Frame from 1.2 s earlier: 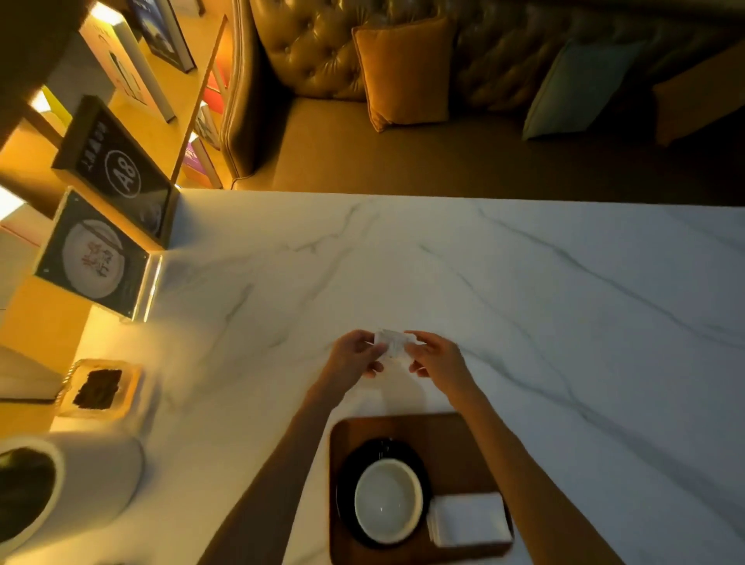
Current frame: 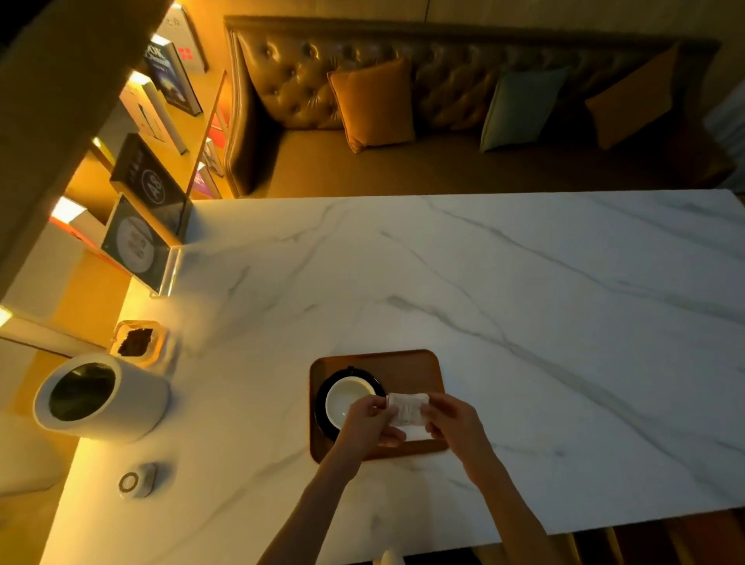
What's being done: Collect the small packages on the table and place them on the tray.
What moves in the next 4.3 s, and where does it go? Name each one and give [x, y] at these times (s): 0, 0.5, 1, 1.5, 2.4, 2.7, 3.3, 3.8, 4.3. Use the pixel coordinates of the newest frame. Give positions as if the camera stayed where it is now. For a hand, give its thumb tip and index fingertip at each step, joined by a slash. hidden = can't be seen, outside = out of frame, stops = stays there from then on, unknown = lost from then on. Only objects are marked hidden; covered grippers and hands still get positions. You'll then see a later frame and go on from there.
small white packet: [407, 408] [421, 380] [411, 378] stops
left hand: [394, 407]/[395, 407] [411, 373]/[410, 371] [409, 377]/[398, 364] [409, 401]/[410, 372] [401, 401]/[408, 375] [398, 402]/[407, 376] [401, 397]/[406, 373] [412, 385]/[417, 364] [314, 405]/[310, 404]
right hand: [424, 406]/[421, 398] [431, 376]/[433, 373] [422, 378]/[427, 367] [422, 389]/[421, 376] [425, 391]/[424, 379] [425, 389]/[424, 378] [425, 389]/[424, 376] [430, 375]/[427, 372] [448, 386]/[438, 388]

